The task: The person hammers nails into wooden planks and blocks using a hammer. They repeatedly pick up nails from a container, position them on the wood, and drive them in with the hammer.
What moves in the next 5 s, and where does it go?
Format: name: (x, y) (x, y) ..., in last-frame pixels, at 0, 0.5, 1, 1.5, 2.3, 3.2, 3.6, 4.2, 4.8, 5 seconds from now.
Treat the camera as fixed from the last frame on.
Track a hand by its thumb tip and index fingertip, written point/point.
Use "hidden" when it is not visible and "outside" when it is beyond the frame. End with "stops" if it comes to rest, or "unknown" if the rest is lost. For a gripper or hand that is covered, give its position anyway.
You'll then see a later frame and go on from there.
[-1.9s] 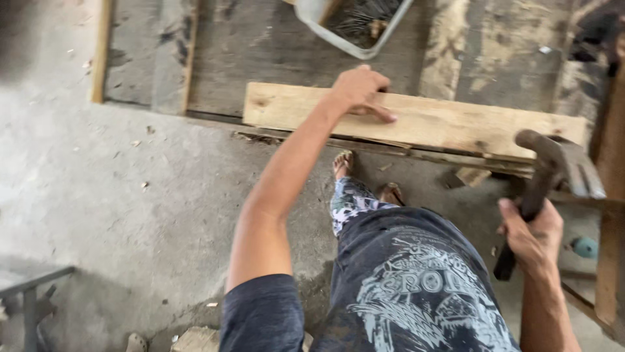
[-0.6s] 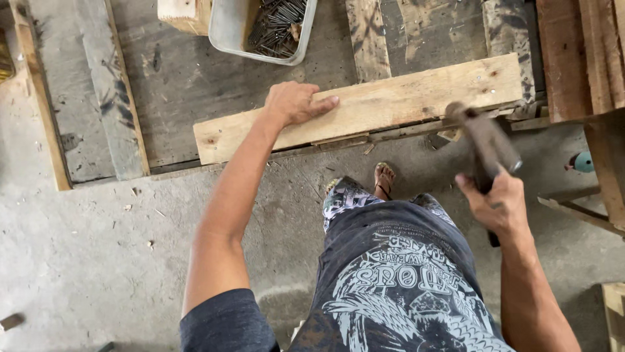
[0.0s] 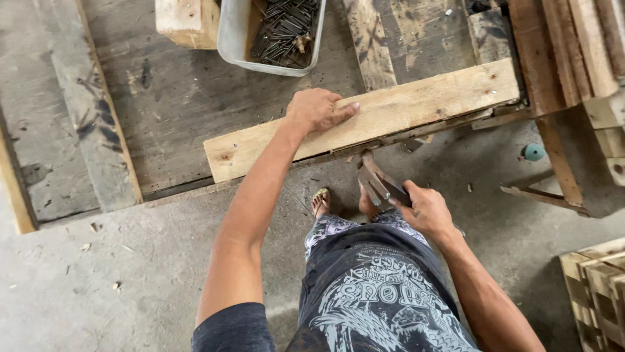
claw hammer: (384, 186) (376, 184) (409, 219) (412, 226) (425, 210) (445, 206) (445, 208) (463, 207) (467, 170) (465, 158)
left hand: (359, 109)/(336, 112) (358, 108)/(336, 108) (342, 185)/(322, 184) (328, 153)/(308, 142) (304, 142)/(299, 141) (418, 151)/(410, 162) (413, 120)/(400, 122) (402, 177)/(405, 166) (350, 123)/(344, 113) (355, 117)/(349, 107)
right hand: (390, 198)/(403, 193) (379, 199)/(391, 193) (409, 238)/(419, 235) (413, 241)/(425, 242) (424, 221)/(436, 223) (447, 211)/(455, 219) (454, 217)/(459, 223) (469, 219)/(479, 228) (468, 192)/(464, 188) (461, 178)/(458, 178)

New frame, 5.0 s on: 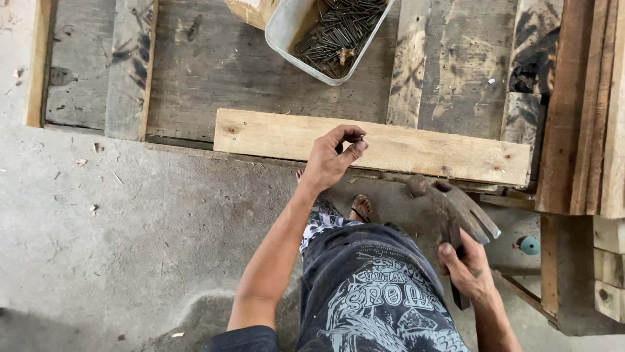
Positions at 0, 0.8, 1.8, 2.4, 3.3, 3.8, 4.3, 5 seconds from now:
claw hammer: (452, 225) (415, 172) (429, 217) (562, 197) (461, 201) (428, 190) (426, 184) (469, 169)
pale wooden plank with attached blocks: (373, 147) (373, 147) (360, 149) (368, 145) (370, 151) (369, 149) stops
metal nail: (360, 139) (360, 156) hidden (366, 155) stops
left hand: (363, 145)/(361, 134) (362, 157)/(371, 149) (327, 125)/(316, 124) (339, 117)/(326, 122) (343, 184)/(339, 121) (348, 185)/(342, 118) (345, 178)/(340, 112) (343, 174)/(341, 110)
right hand: (441, 243)/(439, 242) (420, 204)/(437, 193) (419, 243)/(430, 230) (469, 206)/(474, 205) (438, 224)/(454, 220) (420, 218)/(426, 200) (426, 213)/(427, 197) (447, 201)/(454, 196)

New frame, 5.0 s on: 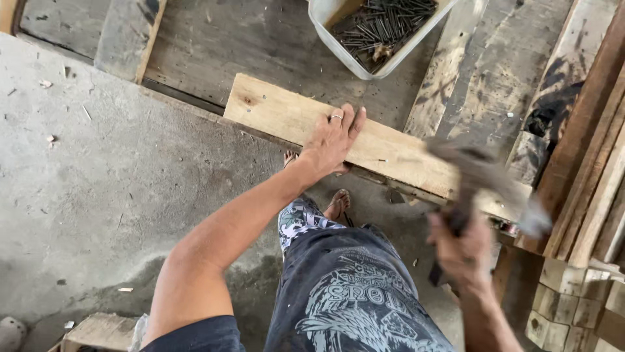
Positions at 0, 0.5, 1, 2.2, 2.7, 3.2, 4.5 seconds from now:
claw hammer: (467, 196) (435, 192) (433, 191) (523, 248) (420, 189) (412, 184) (469, 174)
left hand: (344, 170)/(360, 107) (339, 163)/(360, 101) (345, 131)/(365, 97) (346, 136)/(367, 103) (359, 151)/(367, 92) (355, 124)/(361, 102) (382, 138)/(381, 133)
right hand: (439, 221)/(445, 218) (418, 225)/(428, 221) (418, 221)/(422, 216) (490, 244)/(476, 221) (400, 209)/(410, 203) (392, 205)/(402, 201) (450, 196)/(467, 188)

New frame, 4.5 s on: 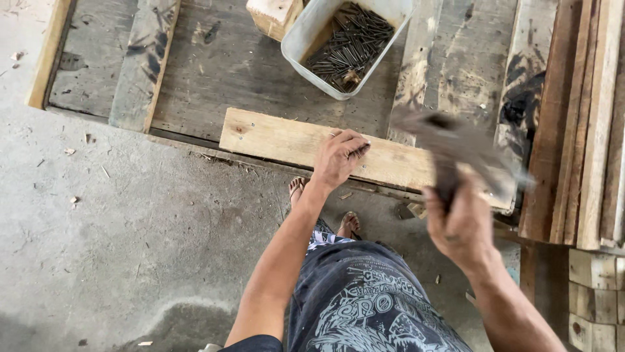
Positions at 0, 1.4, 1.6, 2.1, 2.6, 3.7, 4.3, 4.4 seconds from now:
claw hammer: (447, 166) (430, 170) (551, 225) (472, 158) (420, 178) (414, 175) (410, 170) (419, 169)
left hand: (366, 148)/(365, 144) (346, 129)/(339, 128) (346, 132)/(339, 130) (347, 133)/(340, 131) (345, 132)/(340, 130) (349, 131)/(343, 128) (347, 131)/(339, 126) (345, 129)/(339, 124)
right hand: (433, 189)/(449, 180) (423, 191)/(432, 192) (515, 207)/(520, 199) (454, 201)/(453, 199) (432, 191)/(430, 206) (435, 194)/(435, 205) (428, 196)/(431, 203) (433, 197)/(428, 208)

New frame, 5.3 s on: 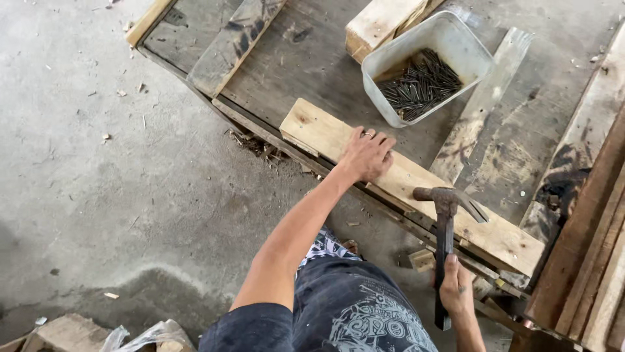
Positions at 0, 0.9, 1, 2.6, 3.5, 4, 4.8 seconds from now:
claw hammer: (445, 235) hidden hidden hidden (477, 161) (495, 169) (495, 169)
pale wooden plank with attached blocks: (405, 184) (405, 166) (406, 136) outside (345, 20) stops
left hand: (391, 156)/(390, 139) (347, 176)/(379, 136) (338, 160)/(364, 111) (327, 14)/(320, 13) (314, 20)/(310, 14) unknown
right hand: (455, 254)/(435, 269) (534, 222)/(504, 228) (508, 212)/(482, 221) (449, 207)/(429, 219) (458, 178)/(467, 191) (419, 249)/(420, 251) outside

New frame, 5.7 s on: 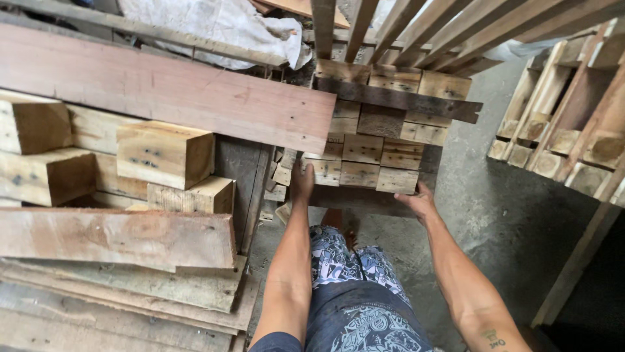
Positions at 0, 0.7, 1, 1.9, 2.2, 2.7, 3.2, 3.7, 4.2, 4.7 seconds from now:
wooden block: (321, 172) (340, 252) (307, 301) outside outside outside outside outside stops
wooden block: (359, 175) (392, 238) (360, 278) outside outside outside outside outside outside outside
wooden block: (397, 181) (441, 221) (413, 239) outside outside outside outside outside outside outside
left hand: (313, 150)/(300, 143) (304, 274)/(307, 253) outside/(267, 334) outside outside outside outside outside outside outside
right hand: (387, 189)/(397, 171) (446, 238)/(449, 214) (427, 231)/(426, 207) outside outside outside outside outside outside outside

